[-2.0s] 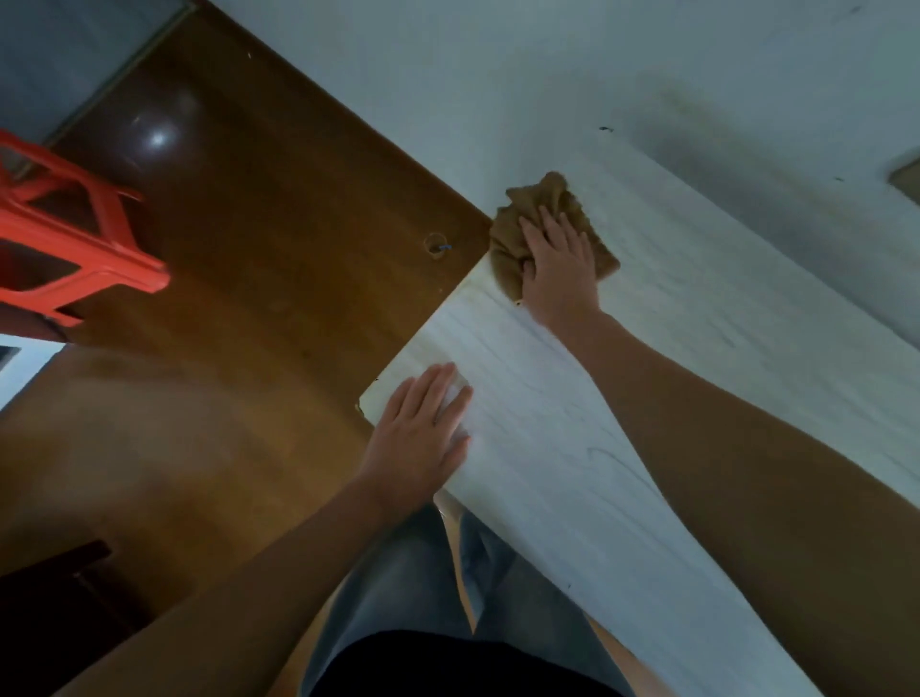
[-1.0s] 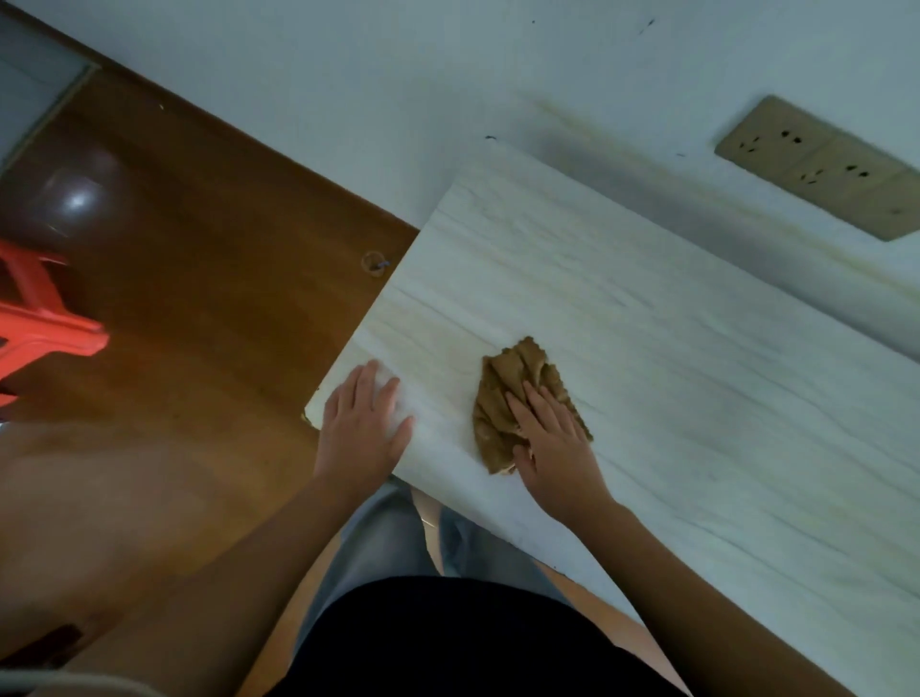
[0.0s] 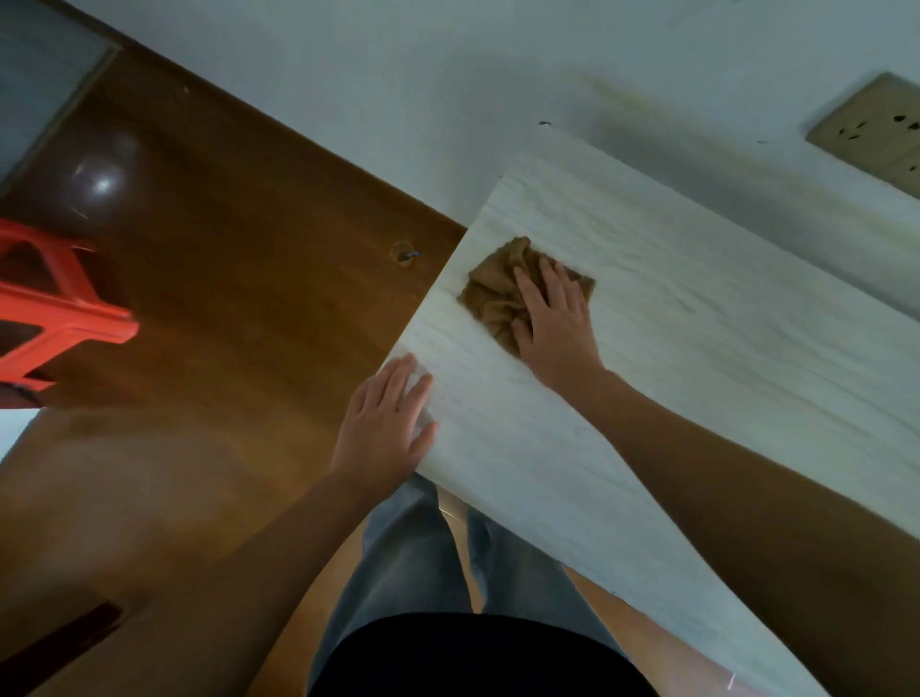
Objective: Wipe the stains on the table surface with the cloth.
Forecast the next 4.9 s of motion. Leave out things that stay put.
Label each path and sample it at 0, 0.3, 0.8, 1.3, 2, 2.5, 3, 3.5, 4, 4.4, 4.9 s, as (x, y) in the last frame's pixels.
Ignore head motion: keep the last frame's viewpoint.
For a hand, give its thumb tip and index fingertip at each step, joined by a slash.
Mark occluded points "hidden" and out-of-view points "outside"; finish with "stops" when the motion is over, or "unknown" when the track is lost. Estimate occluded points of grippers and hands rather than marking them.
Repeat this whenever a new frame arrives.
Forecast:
brown cloth: (517, 292) (457, 266) (519, 290) (462, 340) (549, 382) (473, 429) (498, 412) (600, 487) (718, 595) (618, 542) (706, 570)
left hand: (433, 419)/(424, 377) (419, 413)/(411, 382) (400, 361)/(393, 333) (423, 294)/(420, 265) (450, 344)/(467, 307) (444, 341)/(466, 307) (452, 339)/(468, 306) (527, 439)/(538, 400) (537, 468)/(536, 406) (549, 474)/(547, 403) (613, 505)/(621, 457)
right hand: (517, 319)/(525, 268) (427, 298)/(435, 262) (514, 323)/(522, 283) (436, 379)/(450, 336) (507, 391)/(553, 371) (442, 456)/(477, 421) (468, 439)/(509, 412) (556, 501)/(602, 476) (678, 610)/(731, 594) (563, 561)/(611, 520) (675, 590)/(714, 564)

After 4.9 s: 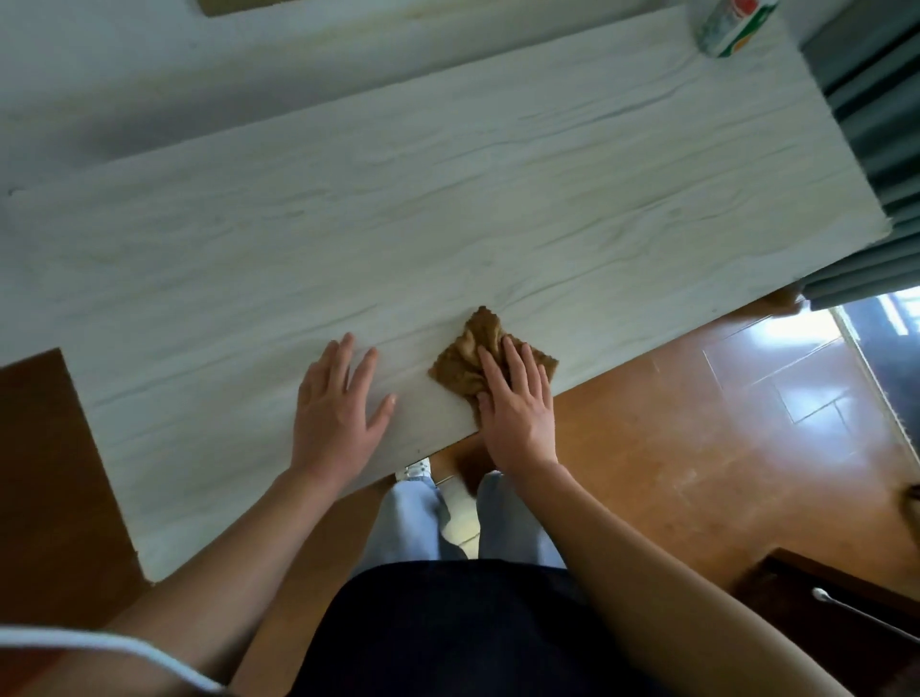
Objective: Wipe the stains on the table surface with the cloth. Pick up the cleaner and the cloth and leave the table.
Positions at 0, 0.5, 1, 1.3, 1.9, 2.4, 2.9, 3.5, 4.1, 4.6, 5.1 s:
brown cloth: (489, 359) (598, 311) (743, 277) (755, 271) (729, 281) (839, 213) (830, 208) (846, 169) (812, 127) (818, 123) (808, 126)
white and green spray bottle: (737, 22) (737, 22) (737, 22) (737, 22) (737, 22) (737, 22) (737, 22) (737, 22) (737, 22) (737, 22) outside
left hand: (388, 396)/(369, 358) (457, 368)/(433, 334) (618, 342)/(594, 308) (633, 336)/(596, 308) (640, 332)/(621, 297) (743, 257)/(715, 228) (750, 258)/(722, 227) (758, 257)/(725, 224) (733, 223)/(705, 192) (746, 60)/(696, 37) (776, 22)/outside
right hand: (487, 392)/(489, 350) (590, 338)/(603, 301) (741, 302)/(750, 268) (739, 298)/(746, 264) (728, 312)/(734, 274) (833, 240)/(834, 209) (835, 230)/(823, 203) (855, 193)/(844, 171) (813, 150)/(808, 116) (830, 143)/(851, 116) (813, 148)/(830, 118)

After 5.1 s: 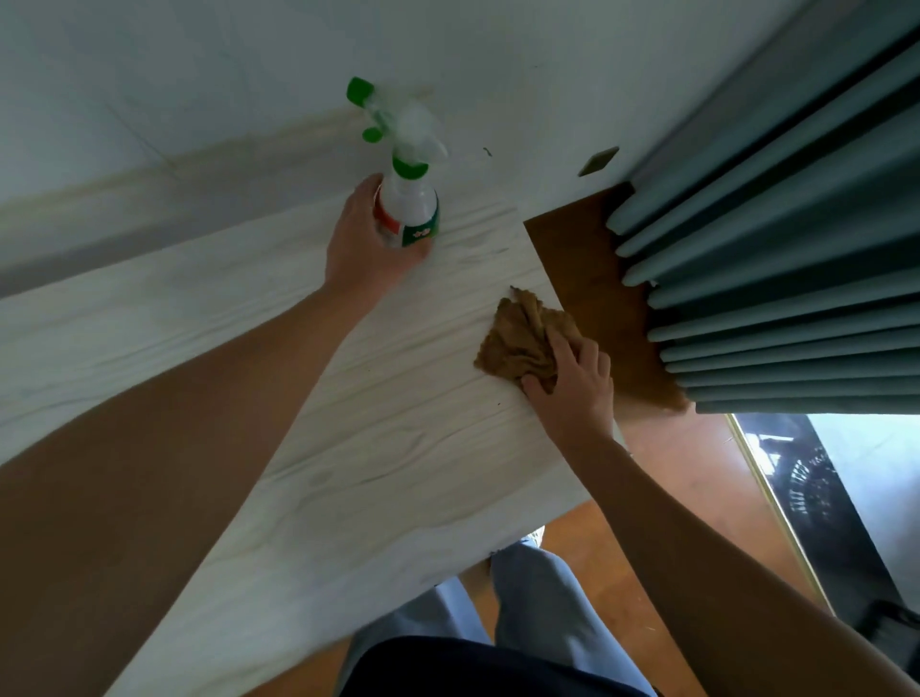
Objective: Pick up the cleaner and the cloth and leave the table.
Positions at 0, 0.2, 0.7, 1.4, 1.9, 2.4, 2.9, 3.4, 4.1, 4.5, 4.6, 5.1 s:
brown cloth: (526, 341) (525, 340) (517, 359) (621, 504) outside outside outside outside outside outside outside outside
white and green spray bottle: (407, 187) (406, 190) (384, 399) outside outside outside outside outside outside outside outside hidden
left hand: (439, 236)/(389, 180) (442, 237)/(396, 186) (445, 418)/(380, 400) outside outside outside outside outside outside outside outside unknown
right hand: (527, 373)/(554, 330) (524, 369)/(547, 324) (526, 381)/(529, 340) (622, 516)/(613, 490) outside outside outside outside outside outside outside outside

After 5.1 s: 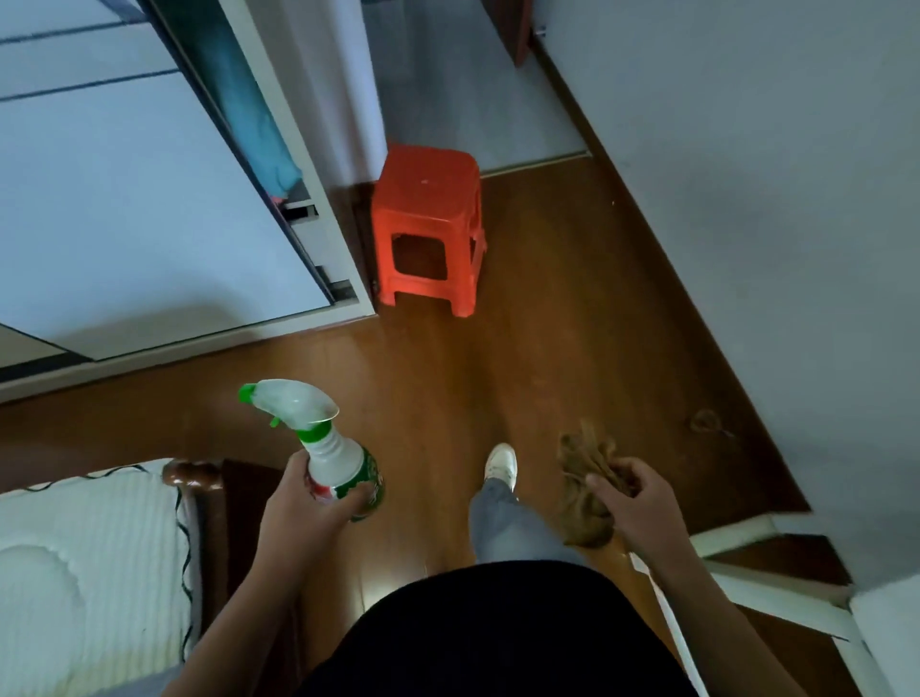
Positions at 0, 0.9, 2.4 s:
brown cloth: (589, 484) (519, 164) (446, 101)
white and green spray bottle: (331, 453) (354, 172) (419, 146)
left hand: (371, 489)/(336, 455) (388, 190)/(360, 183) (450, 134)/(423, 153)
right hand: (585, 477)/(598, 467) (515, 154)/(523, 155) (441, 99)/(441, 99)

